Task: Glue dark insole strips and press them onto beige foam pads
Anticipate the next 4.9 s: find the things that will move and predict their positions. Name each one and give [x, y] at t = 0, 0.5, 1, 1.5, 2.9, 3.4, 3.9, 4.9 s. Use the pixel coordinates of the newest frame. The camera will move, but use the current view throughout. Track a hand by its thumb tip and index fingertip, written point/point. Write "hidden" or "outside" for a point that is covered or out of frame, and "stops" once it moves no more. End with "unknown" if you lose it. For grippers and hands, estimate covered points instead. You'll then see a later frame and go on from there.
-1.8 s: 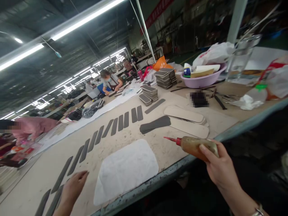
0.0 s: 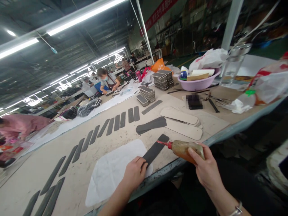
glue squeeze bottle with red nozzle: [185, 150] [160, 165] [158, 163] [176, 146] [176, 157] [163, 166] [168, 162] [180, 144]
left hand: [146, 164]/[147, 163] [139, 176]/[143, 171] stops
right hand: [190, 150]/[195, 145] [163, 166]/[165, 158] [160, 164]/[162, 158] [176, 147]/[181, 143] [177, 157]/[181, 151] [166, 167]/[167, 159] [170, 163]/[172, 155] [181, 145]/[185, 141]

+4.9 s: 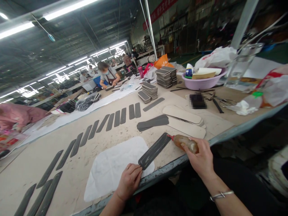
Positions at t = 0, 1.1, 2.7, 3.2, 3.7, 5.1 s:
glue squeeze bottle with red nozzle: [185, 143] [188, 149] hidden [187, 148] [207, 100] hidden
dark insole strip: [154, 151] [154, 150] [69, 189] stops
left hand: [140, 173]/[144, 170] [141, 171]/[144, 169] outside unknown
right hand: [185, 145]/[190, 140] [190, 149]/[196, 144] unknown

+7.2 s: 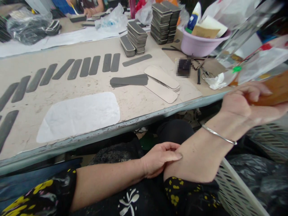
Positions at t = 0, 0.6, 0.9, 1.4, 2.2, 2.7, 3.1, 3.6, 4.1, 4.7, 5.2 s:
glue squeeze bottle with red nozzle: [273, 91] [282, 94] [281, 92] [281, 95] [282, 100] [279, 97] [285, 97] stops
left hand: [180, 162]/[183, 151] [184, 160]/[186, 154] [178, 169]/[186, 158] [178, 157]/[180, 156] [172, 150]/[173, 153] [173, 166]/[179, 163] [178, 154]/[186, 149] [188, 170]/[200, 168] [186, 169]/[200, 164] [187, 168]/[200, 163] [186, 171]/[200, 153]
right hand: outside/[277, 90] outside/[272, 94] outside/[276, 90] unknown

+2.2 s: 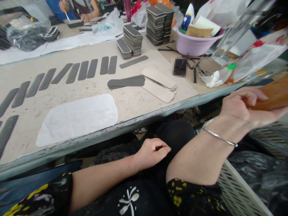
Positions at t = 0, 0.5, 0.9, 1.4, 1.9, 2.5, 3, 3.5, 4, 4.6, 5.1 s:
left hand: [169, 149]/[170, 152] [170, 165]/[176, 161] [174, 152]/[182, 147] [184, 168]/[196, 166] [182, 167]/[196, 161] [183, 166]/[196, 160] [182, 169]/[196, 150] [182, 169]/[194, 156] [183, 168]/[197, 168] [183, 168]/[194, 169] [182, 168]/[194, 166]
right hand: outside/[275, 94] [287, 97]/[267, 90] outside/[271, 95] outside/[269, 93] outside/[269, 92] outside/[269, 92] [286, 102]/[271, 93] [286, 101]/[271, 93] [287, 101]/[275, 93] outside/[272, 93] [286, 101]/[275, 95]

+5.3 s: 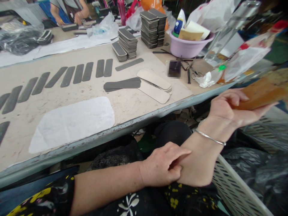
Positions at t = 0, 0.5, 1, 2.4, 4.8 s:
glue squeeze bottle with red nozzle: [261, 92] [261, 92] [264, 97] [266, 98] hidden
left hand: [178, 167]/[191, 157] [179, 168]/[188, 169] [172, 166]/[183, 160] [164, 171]/[181, 170] [117, 88]/[119, 86]
right hand: [273, 100]/[257, 94] [274, 99]/[259, 93] [279, 104]/[261, 96] [280, 105]/[262, 99] unknown

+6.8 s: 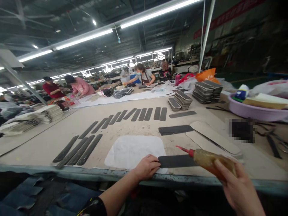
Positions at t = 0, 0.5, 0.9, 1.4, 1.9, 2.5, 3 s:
glue squeeze bottle with red nozzle: [212, 162] [189, 171] [179, 170] [190, 169] [219, 171] [193, 171] [181, 174]
right hand: [217, 161]/[221, 157] [192, 176]/[198, 169] [181, 174]/[185, 168] [192, 172]/[197, 168] [219, 171]/[229, 170] [195, 175]/[202, 169] [183, 176]/[187, 170]

